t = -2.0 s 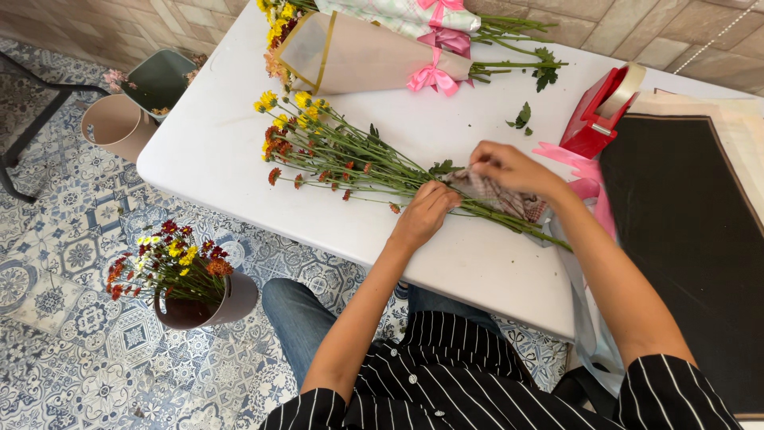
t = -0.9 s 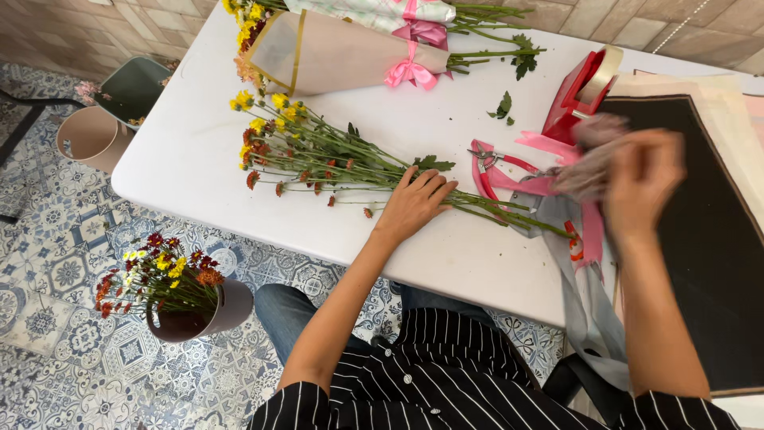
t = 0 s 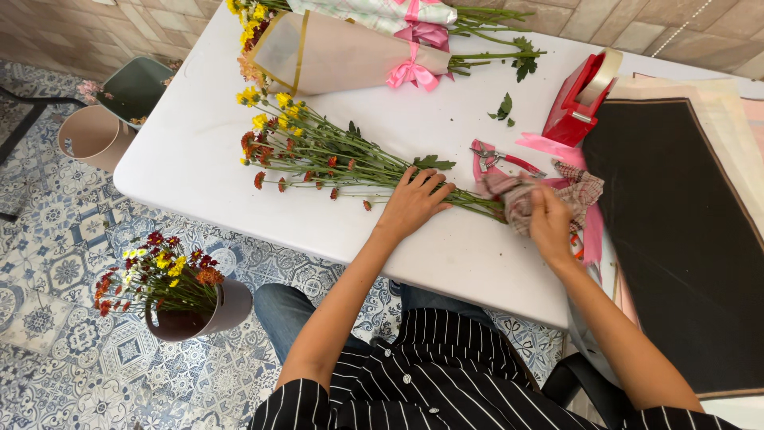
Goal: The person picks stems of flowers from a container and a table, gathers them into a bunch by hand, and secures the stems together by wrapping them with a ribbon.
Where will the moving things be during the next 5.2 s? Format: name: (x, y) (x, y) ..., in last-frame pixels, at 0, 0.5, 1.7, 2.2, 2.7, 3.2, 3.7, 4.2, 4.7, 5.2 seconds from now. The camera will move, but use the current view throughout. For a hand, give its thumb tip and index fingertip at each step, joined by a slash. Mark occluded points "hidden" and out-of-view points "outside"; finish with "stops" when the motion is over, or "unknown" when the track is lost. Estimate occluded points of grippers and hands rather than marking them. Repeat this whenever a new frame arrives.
checkered cloth: (547, 197) (552, 201) (480, 129) (466, 131) stops
bunch of yellow and small rust flowers: (355, 160) (355, 160) (344, 164) (348, 166) (357, 156) (375, 142) stops
left hand: (453, 204)/(451, 186) (455, 203)/(451, 186) (412, 179)/(404, 170) (410, 203)/(402, 174) (407, 211)/(407, 171) (319, 215)/(318, 216) (186, 304)/(178, 296) (190, 301)/(185, 296) (217, 291)/(206, 283) (194, 289)/(190, 286)
right hand: (525, 194)/(513, 182) (515, 213)/(517, 193) (437, 144)/(425, 138) (438, 185)/(438, 179) (436, 209)/(442, 186) (340, 215)/(335, 196) (205, 298)/(198, 295) (207, 294)/(207, 295) (225, 295)/(222, 293) (208, 287)/(209, 285)

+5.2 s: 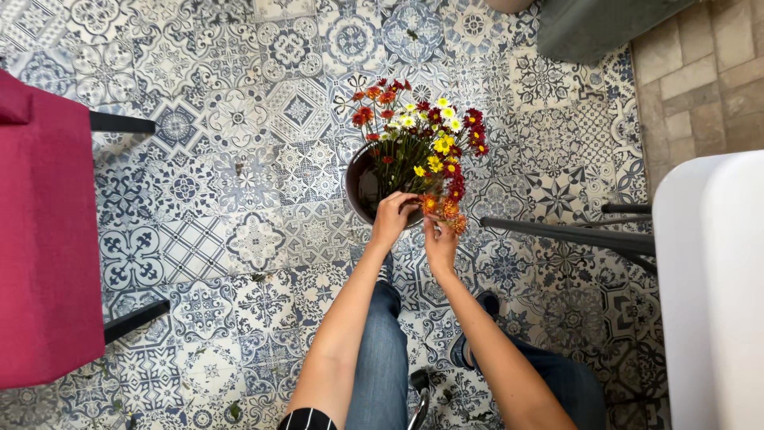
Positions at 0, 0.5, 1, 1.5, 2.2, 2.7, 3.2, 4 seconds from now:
bunch of orange and dark red flowers: (439, 209) (431, 215) (469, 254) (537, 294) outside outside outside outside
left hand: (419, 204)/(420, 195) (409, 211)/(407, 204) (439, 239)/(446, 231) (514, 313)/(511, 264) outside outside outside outside
right hand: (427, 218)/(426, 212) (432, 212)/(428, 202) (419, 219)/(422, 222) (455, 260)/(452, 249) outside outside outside outside

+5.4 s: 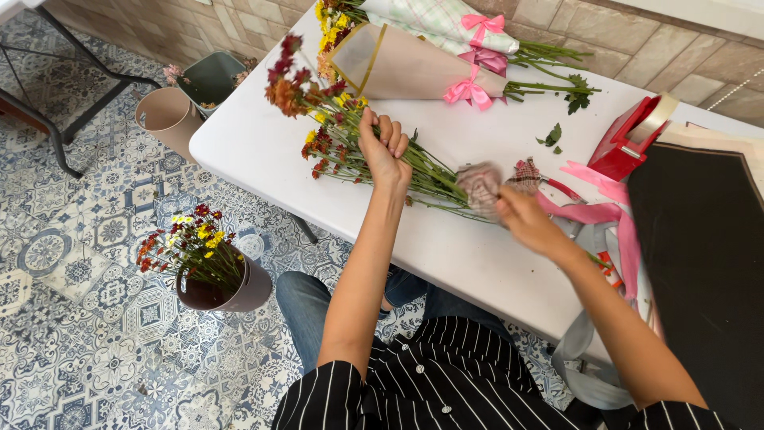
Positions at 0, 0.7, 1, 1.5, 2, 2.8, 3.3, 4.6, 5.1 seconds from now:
checkered cloth: (489, 186) (504, 194) (563, 183) (536, 170) stops
bunch of orange and dark red flowers: (358, 125) (365, 143) (372, 148) (392, 153) (428, 178) (431, 169) stops
left hand: (369, 109)/(376, 125) (373, 125)/(379, 137) (379, 133)/(387, 149) (397, 143)/(409, 153) (444, 179)/(439, 195) (432, 176)/(427, 188) (409, 191)/(405, 197) (191, 276)/(184, 273) (204, 269)/(191, 266)
right hand: (503, 195)/(488, 202) (518, 198)/(524, 213) (592, 150)/(602, 178) (493, 191)/(496, 167) (496, 205)/(492, 193) (479, 218)/(484, 191) (441, 208)/(449, 177) (200, 272)/(214, 274) (226, 269)/(227, 264)

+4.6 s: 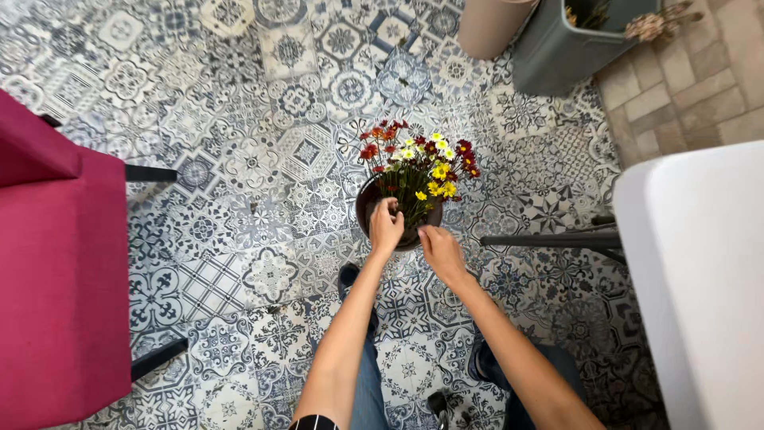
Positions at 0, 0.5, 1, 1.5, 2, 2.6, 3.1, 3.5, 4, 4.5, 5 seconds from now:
bunch of yellow and crimson flowers: (444, 177) (444, 177) (447, 189) (456, 198) (441, 208) (432, 231) (534, 370) outside outside outside outside
left hand: (401, 213)/(398, 201) (406, 199)/(398, 183) (389, 202)/(390, 198) (425, 224)/(429, 207) (424, 233)/(420, 206) (429, 243)/(425, 236) (515, 364)/(514, 344) outside outside outside outside
right hand: (419, 230)/(425, 242) (419, 216)/(422, 209) (419, 213)/(423, 210) (429, 222)/(439, 213) (426, 226)/(446, 209) (427, 249)/(432, 229) (501, 353)/(516, 329) outside outside outside outside

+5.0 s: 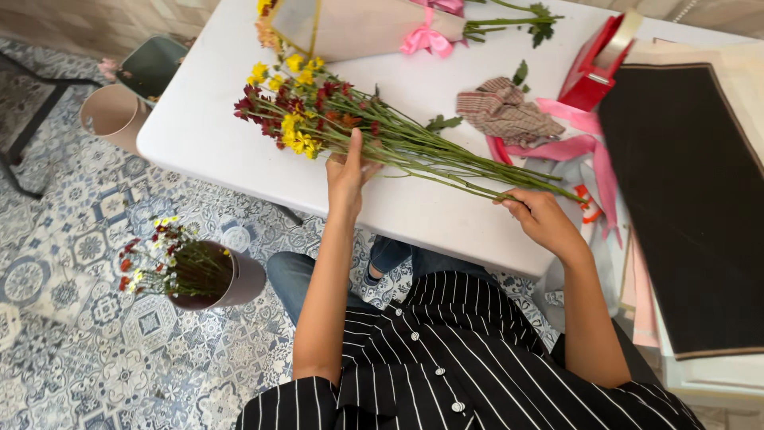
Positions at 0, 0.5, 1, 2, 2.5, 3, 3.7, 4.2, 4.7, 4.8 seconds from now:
checkered cloth: (506, 113) (506, 113) (500, 116) (490, 171) (516, 168) (576, 78) (560, 98) stops
red-handled pruning shears: (500, 149) (500, 149) (500, 149) (500, 149) (500, 149) (500, 149) (500, 149) (520, 129) (541, 225) (535, 220)
bunch of yellow and crimson flowers: (352, 149) (369, 160) (368, 166) (365, 152) (361, 150) (364, 145) (362, 149) (365, 160) stops
left hand: (359, 128)/(361, 137) (464, 195)/(466, 175) (464, 184)/(457, 181) (468, 180)/(460, 183) (457, 166)/(450, 170) (457, 166)/(452, 169) (466, 174)/(457, 176) (463, 178)/(456, 174) (471, 168)/(465, 167) (471, 167)/(467, 167)
right hand: (507, 203)/(497, 203) (508, 200)/(507, 210) (510, 119)/(513, 111) (485, 198)/(506, 194) (529, 171)/(537, 175) (591, 39)/(584, 46) (497, 170)/(515, 124) (512, 150)/(532, 121) (527, 230)/(534, 204) (518, 231)/(525, 206)

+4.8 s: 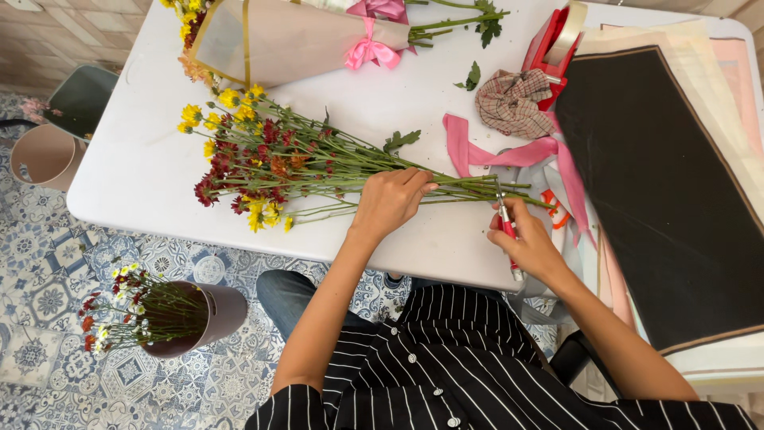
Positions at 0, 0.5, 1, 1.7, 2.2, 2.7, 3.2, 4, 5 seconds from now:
red-handled pruning shears: (507, 222) (505, 214) (502, 216) (551, 199) (556, 200) (536, 210) (528, 209) (532, 208) (569, 193)
bunch of yellow and crimson flowers: (325, 184) (327, 184) (327, 188) (320, 167) (332, 173) (335, 174) (334, 174) (336, 171) (339, 134)
left hand: (434, 182)/(430, 181) (435, 183)/(432, 182) (434, 185)/(432, 184) (445, 166)/(437, 171) (460, 189)/(455, 180) (455, 181)/(451, 181) (458, 184)/(454, 181) (457, 182)/(452, 182) (446, 142)/(457, 145)
right hand: (491, 237)/(496, 209) (492, 229)/(495, 210) (496, 231)/(494, 223) (528, 217)/(531, 209) (531, 219)/(535, 207) (515, 228)/(521, 212) (506, 235)/(506, 217) (511, 226)/(515, 219) (539, 213)/(542, 204)

